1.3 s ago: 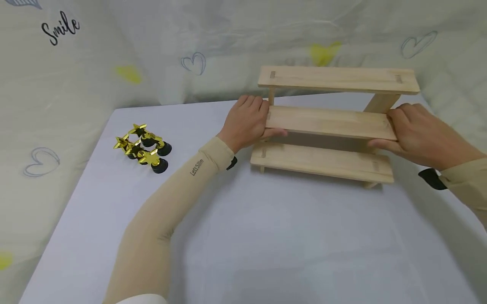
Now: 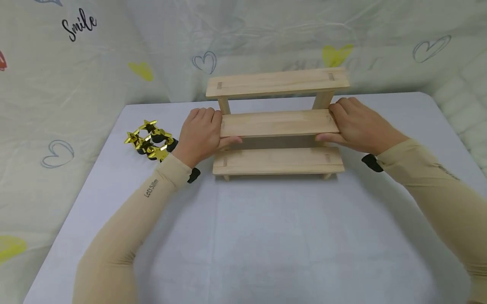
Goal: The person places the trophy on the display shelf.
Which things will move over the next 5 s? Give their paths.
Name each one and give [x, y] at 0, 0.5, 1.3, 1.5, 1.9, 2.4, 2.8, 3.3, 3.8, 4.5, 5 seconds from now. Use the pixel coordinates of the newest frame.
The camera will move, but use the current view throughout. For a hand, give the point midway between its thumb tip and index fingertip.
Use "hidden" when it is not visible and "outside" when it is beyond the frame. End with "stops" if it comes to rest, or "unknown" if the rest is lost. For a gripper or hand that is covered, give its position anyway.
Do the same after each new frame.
three-tier wooden display shelf: [279, 123] [269, 126] [270, 131] stops
left hand: [233, 132] [225, 135] [225, 136] [226, 135] [211, 126] [183, 122] [170, 122] [155, 120] [151, 118] [139, 121] [127, 124]
right hand: [335, 128] [327, 130] [328, 135] [328, 135] [328, 135] [325, 135] [326, 136] [329, 140] unknown

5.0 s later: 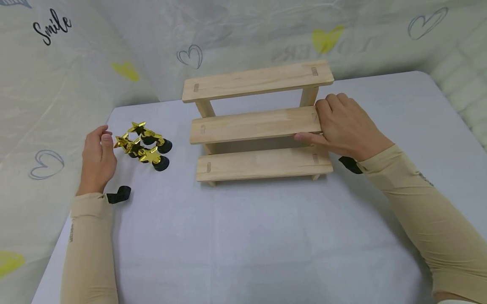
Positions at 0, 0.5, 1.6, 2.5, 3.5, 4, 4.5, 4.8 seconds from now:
gold star trophy with black base: [126, 145] [126, 145] [125, 146] [123, 145] [122, 145] [121, 143] [117, 141] [113, 139]
left hand: [113, 128] [112, 135] [132, 149] [137, 149] [137, 149] [134, 148] [130, 146] [125, 144]

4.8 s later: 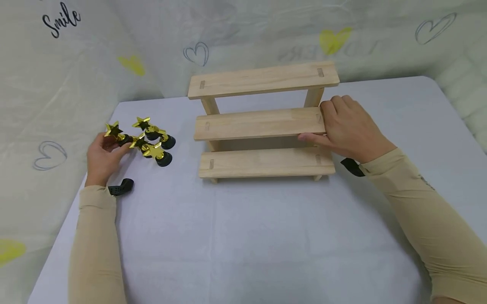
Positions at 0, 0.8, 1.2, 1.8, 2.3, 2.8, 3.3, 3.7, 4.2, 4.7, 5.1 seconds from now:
gold star trophy with black base: [119, 133] [108, 131] [101, 129] [104, 125] [118, 127] [133, 126] [152, 124] [165, 124] [184, 127] [202, 132] [217, 137]
left hand: [129, 139] [118, 135] [111, 132] [116, 131] [128, 130] [141, 131] [160, 131] [172, 131] [190, 134] [210, 138] [224, 145]

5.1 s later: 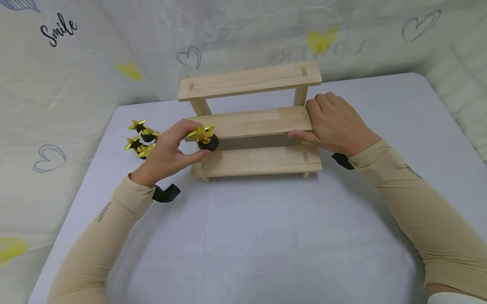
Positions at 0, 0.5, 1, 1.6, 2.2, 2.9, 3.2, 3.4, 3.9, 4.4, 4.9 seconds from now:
gold star trophy with black base: [205, 138] [218, 143] [235, 150] [253, 155] [269, 158] [279, 158] [284, 157] [287, 156] [290, 155] stops
left hand: [212, 145] [225, 150] [243, 156] [260, 163] [276, 165] [288, 163] [292, 162] [294, 160] [297, 159] stops

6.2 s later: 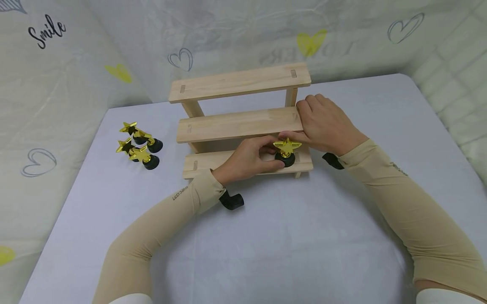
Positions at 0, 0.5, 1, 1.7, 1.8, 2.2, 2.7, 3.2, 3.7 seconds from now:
left hand: [291, 156] [285, 157] [260, 157] [223, 146] [217, 143] [188, 133] [160, 127] [135, 115] [125, 113]

